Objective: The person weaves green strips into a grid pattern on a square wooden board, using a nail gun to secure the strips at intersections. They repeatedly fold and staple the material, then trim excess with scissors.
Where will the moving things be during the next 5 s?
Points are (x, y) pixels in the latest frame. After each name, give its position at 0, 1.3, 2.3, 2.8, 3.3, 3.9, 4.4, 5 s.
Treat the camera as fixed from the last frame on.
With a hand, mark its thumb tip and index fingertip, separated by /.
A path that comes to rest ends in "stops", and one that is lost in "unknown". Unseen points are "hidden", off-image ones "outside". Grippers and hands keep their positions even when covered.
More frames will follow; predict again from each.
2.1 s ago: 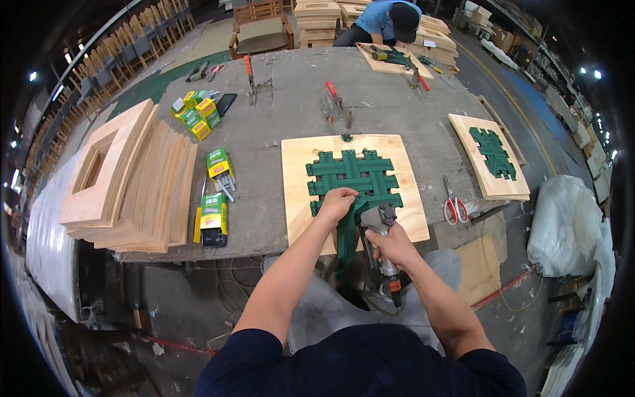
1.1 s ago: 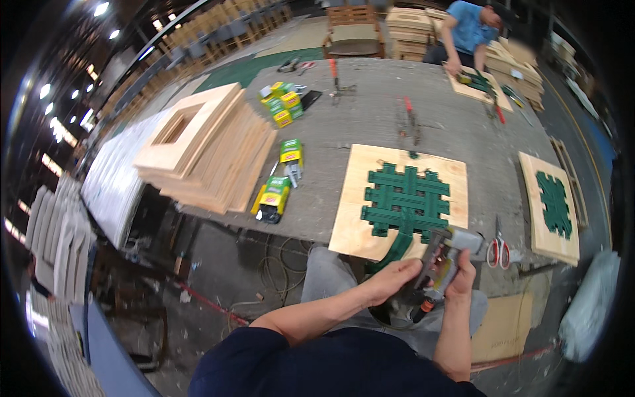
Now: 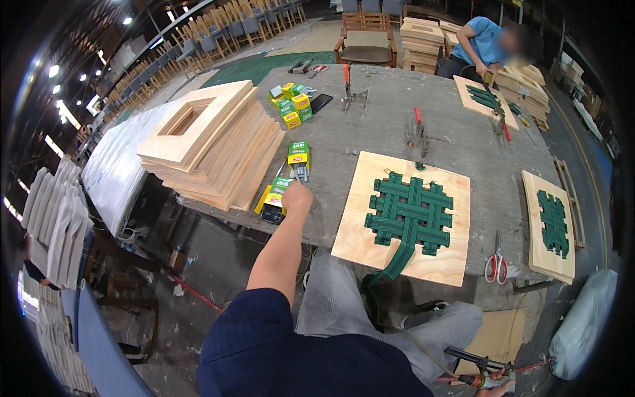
grey pneumatic staple gun: (488, 374) (489, 344) (501, 319) (519, 341) (515, 338) (495, 323) (488, 315) (428, 269)
long green webbing strap: (397, 263) (397, 263) (397, 263) (397, 263) (397, 263) (397, 263) (393, 267) (388, 248)
strip of metal staples: hidden (308, 178) (466, 294) hidden hidden hidden hidden hidden
left hand: (303, 186)/(297, 191) (308, 192)/(305, 189) (448, 296)/(451, 286) (479, 325)/(485, 314) (442, 356)/(453, 326) (477, 333)/(481, 305) (388, 283)/(383, 271) (409, 209)/(413, 215)
right hand: (517, 371)/(512, 362) (520, 336)/(514, 327) (520, 319)/(498, 292) (516, 331)/(502, 302) (523, 334)/(515, 301) (506, 329)/(490, 289) (509, 317)/(487, 291) (427, 258)/(428, 257)

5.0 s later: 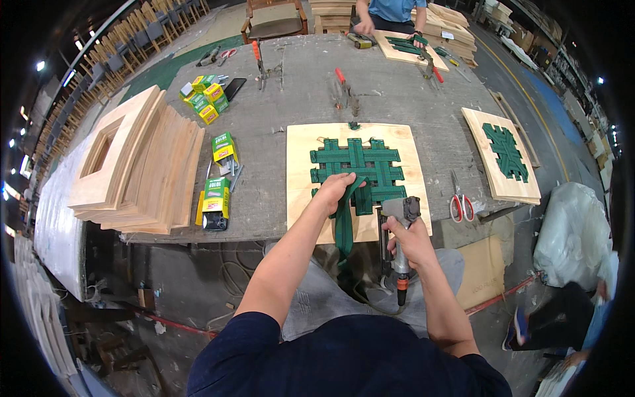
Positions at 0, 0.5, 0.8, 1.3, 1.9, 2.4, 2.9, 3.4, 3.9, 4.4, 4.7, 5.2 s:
grey pneumatic staple gun: (399, 234) (380, 229) (376, 230) (368, 231) (432, 196) (438, 192) (438, 192) (438, 192) (438, 192) (438, 192) (427, 193) (446, 179)
red-handled scissors: (459, 199) (459, 199) (459, 199) (459, 199) (459, 199) (456, 188) (455, 200) (397, 218) (384, 216) (462, 183) stops
long green webbing strap: (344, 218) (346, 219) (346, 219) (347, 218) (342, 219) (335, 223) (344, 225) (345, 224) (345, 227) (350, 263) (352, 282) (329, 255)
left hand: (354, 173)/(360, 177) (354, 174)/(361, 179) (353, 175)/(362, 180) (354, 174)/(362, 182) (349, 173)/(355, 179) (341, 173)/(348, 179) (349, 170)/(352, 178) (350, 173)/(351, 182) (350, 181)/(352, 188) (344, 268)/(348, 267) (341, 258)/(345, 259) (315, 225)/(323, 236)
right hand: (389, 219)/(389, 217) (376, 220)/(380, 218) (372, 223)/(382, 217) (368, 221)/(374, 219) (425, 170)/(421, 183) (443, 191)/(449, 189) (452, 209)/(455, 187) (395, 227)/(395, 205) (387, 221)/(384, 205) (454, 184)/(463, 178) (424, 188)/(434, 187) (443, 178)/(454, 170)

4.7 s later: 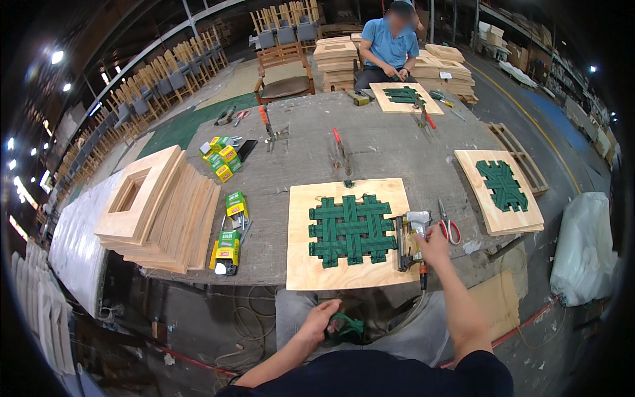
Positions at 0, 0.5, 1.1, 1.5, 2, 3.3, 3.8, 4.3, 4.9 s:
grey pneumatic staple gun: (414, 239) (438, 223) (444, 222) stops
long green webbing strap: (346, 324) (328, 299) (334, 260) (339, 252) (392, 249) (397, 260) (398, 260) (397, 260) (387, 257)
left hand: (338, 302)/(343, 304) (316, 273)/(323, 283) (325, 252)/(306, 224) (300, 211)/(271, 185) (355, 223)/(351, 221) (341, 219)/(343, 219) (341, 219)/(341, 221) (343, 217)/(342, 218) (326, 198)/(323, 199)
right hand: (419, 235)/(430, 232) (439, 222)/(450, 213) (367, 278)/(362, 263) (379, 299)/(377, 300) (427, 270)/(429, 267) (362, 221)/(366, 235) (351, 221)/(356, 235) (352, 216)/(352, 229) (410, 268)/(419, 263)

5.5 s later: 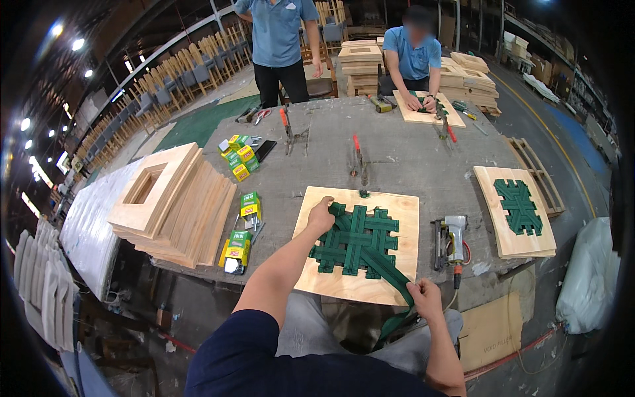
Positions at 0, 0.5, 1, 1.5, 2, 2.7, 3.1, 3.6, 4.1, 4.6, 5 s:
grey pneumatic staple gun: (450, 241) (450, 241) (450, 241) (450, 241) (450, 241) (450, 241) (450, 241) (450, 241) (450, 241) (461, 246) (400, 203)
long green webbing strap: (390, 273) (394, 272) (396, 273) (393, 271) (393, 268) (397, 273) (395, 271) (385, 269) (401, 278) stops
left hand: (333, 218)/(332, 197) (328, 199)/(325, 194) (334, 199)/(333, 202) (340, 208)/(340, 214) (338, 212)/(340, 216) (332, 221)/(331, 220) (325, 209)/(323, 211) (329, 222)/(327, 211) stops
right hand: (407, 287)/(414, 290) (415, 287)/(417, 289) (420, 289)/(423, 290) (370, 223)/(371, 219) (347, 214)/(345, 208) (341, 217)/(339, 212) (334, 206)/(335, 204) (334, 207)/(336, 205) (435, 206)/(435, 208) (457, 241)/(465, 241) (394, 194)/(398, 195)

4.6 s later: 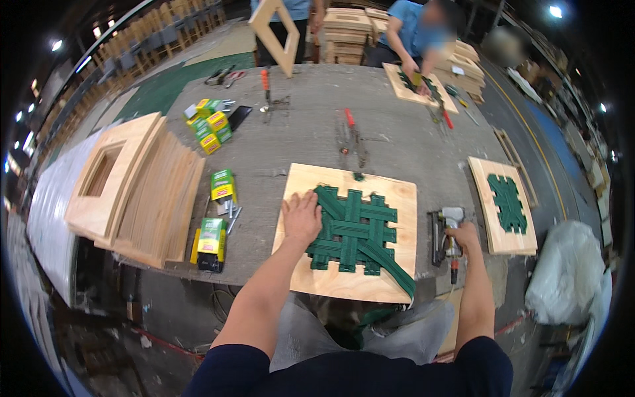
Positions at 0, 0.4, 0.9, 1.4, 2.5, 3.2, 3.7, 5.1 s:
grey pneumatic staple gun: (449, 235) (405, 196) (339, 198) (336, 196) (341, 197) (443, 222) (438, 221) (438, 221)
square wooden board with woven green grid: (349, 230) (349, 230) (349, 230) (349, 230) (349, 230) (349, 230) (337, 232) (331, 232)
long green webbing strap: (393, 268) (393, 267) (392, 263) (394, 261) (394, 263) (393, 267) (380, 262) (362, 281)
left hand: (317, 207)/(311, 193) (315, 208)/(309, 194) (316, 208)/(310, 194) (315, 208)/(310, 197) (314, 210)/(312, 203) (315, 209)/(312, 201) (295, 214)/(292, 203) (372, 293)/(374, 305)
right hand: (444, 230)/(451, 230) (396, 184)/(397, 184) (319, 190)/(323, 188) (315, 194)/(320, 191) (319, 194)/(324, 189) (441, 196)/(441, 204) (426, 240)/(431, 233) (385, 293)/(379, 301)

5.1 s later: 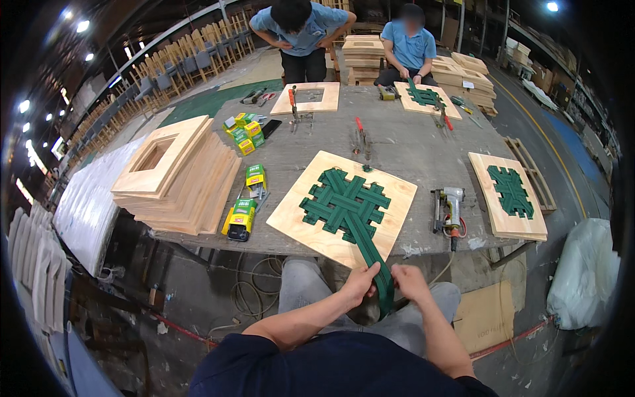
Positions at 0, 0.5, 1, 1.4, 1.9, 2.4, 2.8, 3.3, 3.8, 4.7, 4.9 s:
grey pneumatic staple gun: (449, 211) (449, 211) (449, 211) (449, 211) (449, 211) (449, 211) (449, 211) (449, 211) (452, 214) (392, 259) (390, 259)
long green webbing strap: (374, 260) (368, 258) (367, 262) (367, 272) (368, 276) (368, 275) (365, 262) (366, 265) (371, 265) (382, 263) (382, 264)
left hand: (379, 263)/(381, 276) (364, 292)/(360, 278) (357, 271)/(376, 240) (355, 275)/(376, 245) (351, 271)/(376, 250) (351, 270)/(376, 251) (372, 295)/(369, 282) (379, 283)/(386, 275) (383, 281)/(382, 276) (385, 278)/(389, 268) (385, 278)/(389, 269)
right hand: (391, 265)/(387, 274) (364, 241)/(359, 250) (373, 271)/(369, 283) (377, 289)/(374, 301) (380, 294)/(378, 307) (377, 291)/(378, 299) (373, 285)/(372, 284) (384, 285)/(385, 285) (451, 207)/(464, 208) (378, 248)/(382, 246) (374, 249)/(378, 246)

